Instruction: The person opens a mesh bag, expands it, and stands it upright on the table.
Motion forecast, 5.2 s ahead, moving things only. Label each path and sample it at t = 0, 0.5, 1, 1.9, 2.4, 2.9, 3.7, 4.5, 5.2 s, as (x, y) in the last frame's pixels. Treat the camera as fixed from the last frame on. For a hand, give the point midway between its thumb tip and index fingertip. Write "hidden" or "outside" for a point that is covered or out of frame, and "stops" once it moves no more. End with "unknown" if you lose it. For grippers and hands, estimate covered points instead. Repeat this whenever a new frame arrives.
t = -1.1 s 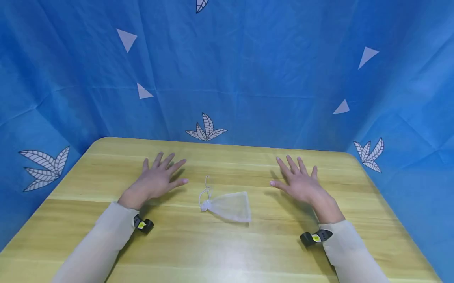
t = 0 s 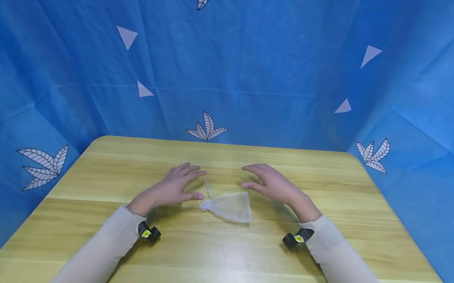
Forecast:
white mesh drawstring bag: (230, 207) (230, 207) (229, 209) (231, 217) (235, 205) (233, 199) (222, 209) (236, 200) (233, 198)
left hand: (207, 183) (212, 190) (212, 202) (215, 202) (216, 188) (213, 182) (216, 187) (231, 181) (229, 180)
right hand: (244, 176) (230, 187) (228, 197) (225, 201) (230, 188) (232, 184) (226, 189) (237, 179) (238, 179)

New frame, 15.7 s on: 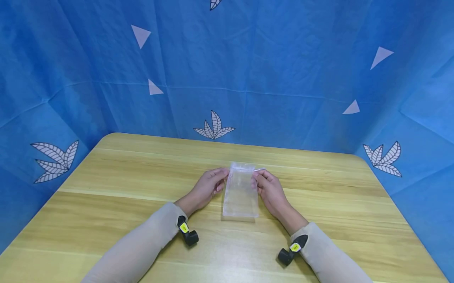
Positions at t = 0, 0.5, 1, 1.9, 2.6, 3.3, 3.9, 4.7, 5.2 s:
white mesh drawstring bag: (241, 190) (238, 191) (240, 193) (241, 197) (239, 199) (243, 210) (242, 213) (237, 211) (236, 210)
left hand: (230, 173) (229, 173) (230, 172) (230, 173) (230, 175) (236, 182) (237, 188) (231, 187) (231, 185)
right hand: (254, 173) (254, 175) (254, 176) (252, 178) (256, 167) (248, 182) (247, 185) stops

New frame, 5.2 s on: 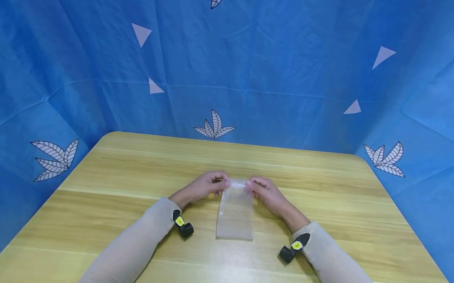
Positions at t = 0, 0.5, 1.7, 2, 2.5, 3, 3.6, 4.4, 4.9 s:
white mesh drawstring bag: (236, 210) (239, 210) (238, 211) (240, 205) (237, 201) (241, 201) (236, 200) (240, 197) (240, 196)
left hand: (231, 184) (230, 186) (229, 188) (230, 182) (230, 174) (230, 179) stops
right hand: (248, 186) (251, 185) (252, 187) (251, 179) (252, 177) (253, 176) stops

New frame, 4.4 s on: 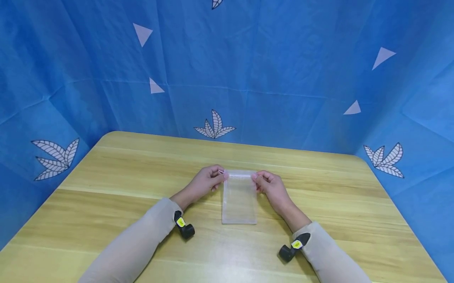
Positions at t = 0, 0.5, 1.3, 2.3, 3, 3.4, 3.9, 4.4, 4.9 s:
white mesh drawstring bag: (240, 197) (240, 196) (240, 188) (243, 185) (241, 182) (241, 179) (243, 177) (242, 173) (242, 169)

